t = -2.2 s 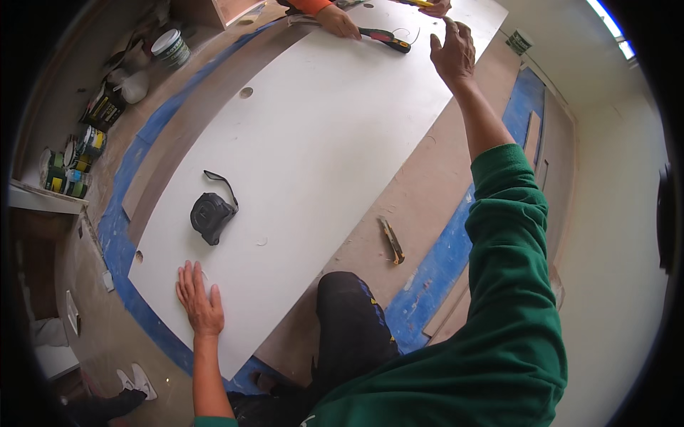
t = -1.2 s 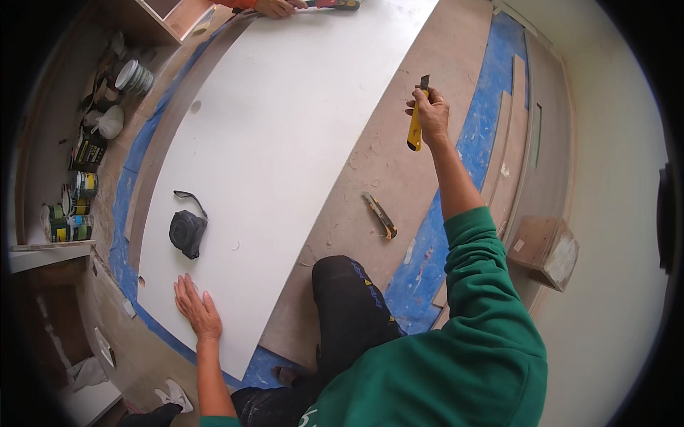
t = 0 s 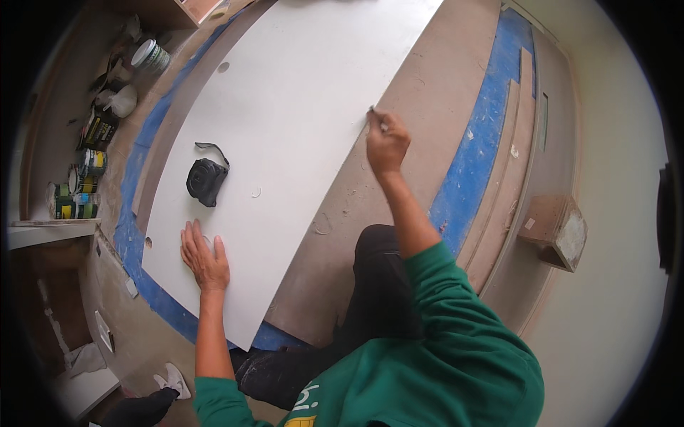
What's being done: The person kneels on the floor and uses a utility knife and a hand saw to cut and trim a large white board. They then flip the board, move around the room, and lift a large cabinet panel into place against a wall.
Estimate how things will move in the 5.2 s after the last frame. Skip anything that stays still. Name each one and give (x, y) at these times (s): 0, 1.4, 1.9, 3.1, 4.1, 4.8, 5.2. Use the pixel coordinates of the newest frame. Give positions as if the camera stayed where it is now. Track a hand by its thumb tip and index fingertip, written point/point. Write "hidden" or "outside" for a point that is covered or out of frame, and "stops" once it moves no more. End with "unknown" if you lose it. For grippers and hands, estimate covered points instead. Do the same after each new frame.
yellow utility knife: (378, 121) hidden (428, 79) (368, 229) (331, 208) hidden hidden
left hand: (217, 239)/(195, 222) (228, 215)/(202, 193) (218, 228)/(195, 203) (223, 222)/(201, 197) (231, 216)/(204, 193) (230, 213)/(205, 191) (229, 210)/(205, 188)
right hand: (373, 116)/(373, 112) (308, 242)/(307, 238) (420, 38)/(421, 39) (329, 196)/(330, 196) (330, 211)/(330, 206) (300, 264)/(298, 260) (258, 344)/(253, 342)

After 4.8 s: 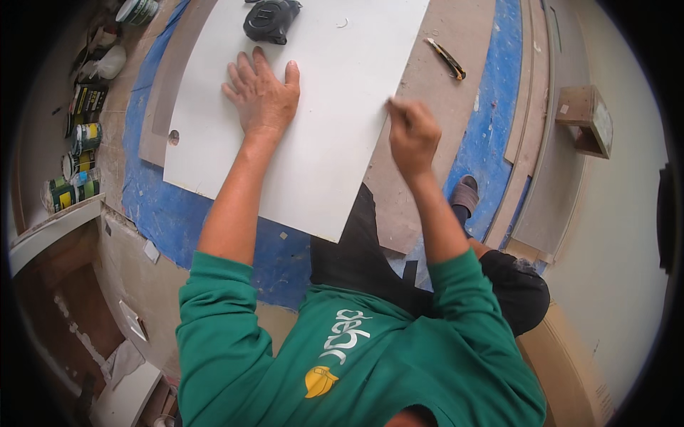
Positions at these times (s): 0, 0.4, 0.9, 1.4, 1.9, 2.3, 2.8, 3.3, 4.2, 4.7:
yellow utility knife: hidden hidden (424, 53) (404, 143) (374, 245) (420, 170) (420, 93) outside (368, 252) (435, 98)
left hand: (293, 67)/(255, 51) (291, 64)/(256, 47) (294, 65)/(258, 46) (285, 63)/(252, 48) (290, 64)/(256, 47) (290, 62)/(256, 49) (288, 67)/(253, 50) (278, 87)/(243, 64) (293, 64)/(258, 47) (288, 75)/(250, 60)
right hand: (392, 109)/(392, 101) (344, 235)/(341, 230) (416, 52)/(417, 53) (373, 149)/(370, 141) (343, 239)/(338, 234) (380, 142)/(379, 146) (424, 74)/(423, 72) outside (338, 264)/(333, 259) (438, 20)/(436, 16)

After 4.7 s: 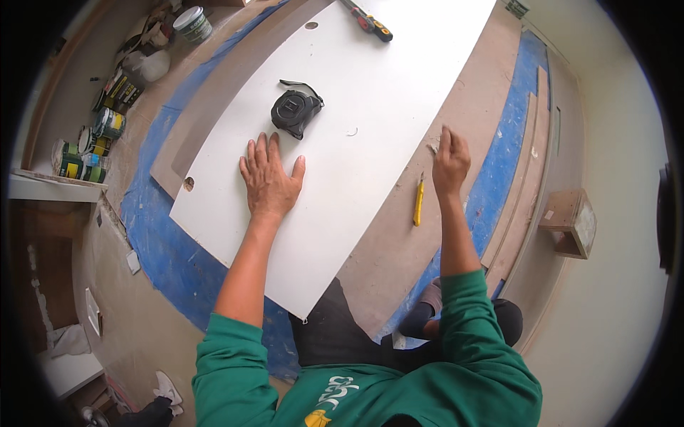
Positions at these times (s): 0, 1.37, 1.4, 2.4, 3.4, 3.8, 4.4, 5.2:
metal file with red handle: (356, 14) (339, 315) (338, 314) (338, 306) (345, 338) (338, 303) (317, 297) (357, 254)
left hand: (300, 161)/(272, 136) (255, 219)/(226, 206) (254, 219)/(224, 206) (259, 214)/(227, 202) (259, 215)/(229, 203) (259, 215)/(229, 202) (257, 216)/(228, 205) (252, 212)/(229, 199)
right hand: (444, 133)/(444, 128) (363, 335)/(373, 332) (362, 334)/(373, 331) (358, 322)/(372, 323) (372, 354)/(388, 356) (356, 324)/(371, 326) (342, 321)/(359, 322) (372, 279)/(383, 283)

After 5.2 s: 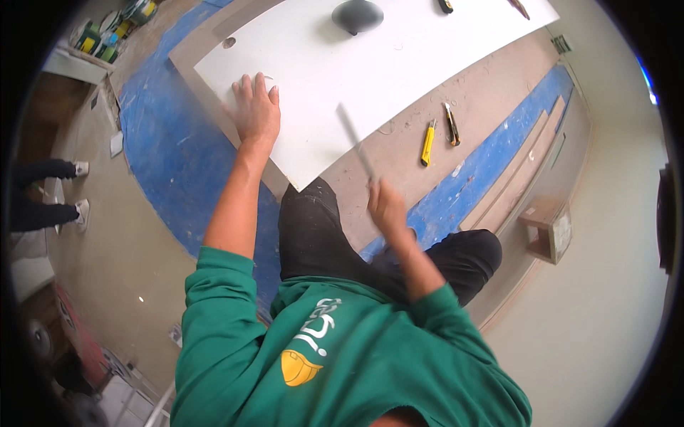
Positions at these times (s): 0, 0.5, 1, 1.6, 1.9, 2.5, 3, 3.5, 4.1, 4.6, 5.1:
metal file with red handle: (362, 156) (347, 188) (374, 129) (377, 152) (434, 93) (352, 171) (508, 160) (418, 135) (457, 66) (465, 62) (460, 77)
left hand: (278, 86)/(259, 71) (273, 93)/(253, 77) (274, 91)/(254, 75) (270, 94)/(250, 79) (271, 96)/(252, 81) (329, 181)/(296, 151) (413, 99)/(411, 70) (348, 87)/(322, 68) stops
right hand: (369, 184)/(378, 193) (369, 211)/(379, 216) (384, 152)/(392, 159) (390, 180)/(400, 188) (418, 135)/(425, 141) (383, 182)/(394, 188) (502, 174)/(486, 184) (436, 155)/(442, 162) (460, 88)/(459, 101) (467, 83)/(465, 95) (465, 101)/(466, 112)

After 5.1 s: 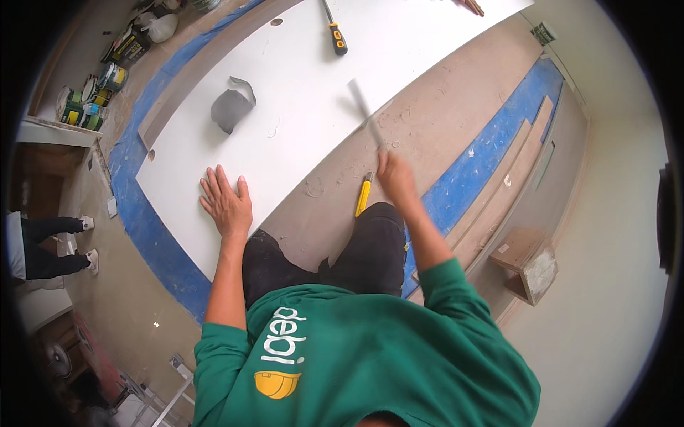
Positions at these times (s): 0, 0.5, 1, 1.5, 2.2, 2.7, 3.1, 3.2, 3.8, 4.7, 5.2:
metal file with red handle: (372, 124) (443, 110) (432, 136) (417, 90) (447, 54) (435, 58) (432, 63) (402, 94) (445, 53) (395, 98) (380, 100)
left hand: (241, 180)/(217, 167) (312, 180)/(291, 146) (366, 102)/(358, 81) (320, 113)/(297, 92) (323, 111)/(303, 87) (325, 110)/(303, 88) unknown
right hand: (378, 154)/(385, 164) (430, 141)/(424, 156) (407, 180)/(401, 194) (402, 137)/(406, 147) (435, 86)/(436, 101) (427, 102)/(431, 118) (422, 116)/(427, 132) (404, 144)/(412, 158) (440, 88)/(442, 105) (394, 160)/(407, 173) (386, 165)/(396, 178)

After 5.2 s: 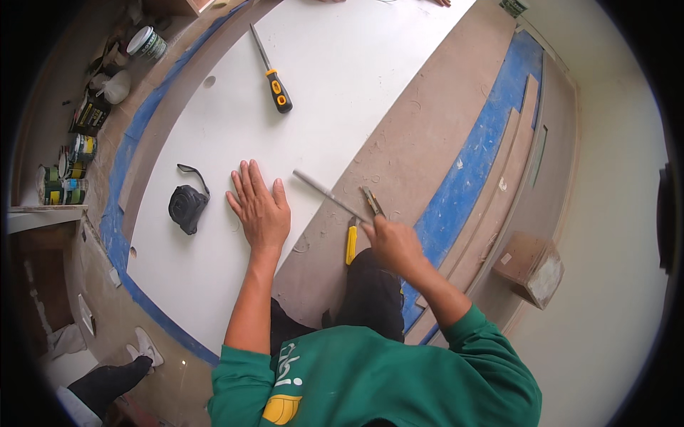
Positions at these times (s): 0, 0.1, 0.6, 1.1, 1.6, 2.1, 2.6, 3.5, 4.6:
yellow utility knife: (351, 242) (351, 242) (351, 242) (351, 242) (373, 237) (401, 230) (331, 238) (374, 162) (384, 147)
metal file with red handle: (338, 202) (396, 133) (435, 136) (420, 235) (400, 220) stops
left hand: (280, 184)/(253, 164) (282, 181)/(256, 160) (305, 221)/(282, 189) (340, 185)/(343, 153) (364, 256)/(372, 231) (369, 207)/(369, 187) (253, 208)/(235, 190) unknown
right hand: (368, 223)/(382, 231) (402, 158)/(412, 173) (427, 138)/(423, 156) (409, 237)/(412, 240) (341, 235)/(351, 222) (405, 210)/(401, 205) (325, 238)/(331, 222) (370, 157)/(375, 151) (380, 142)/(385, 138)

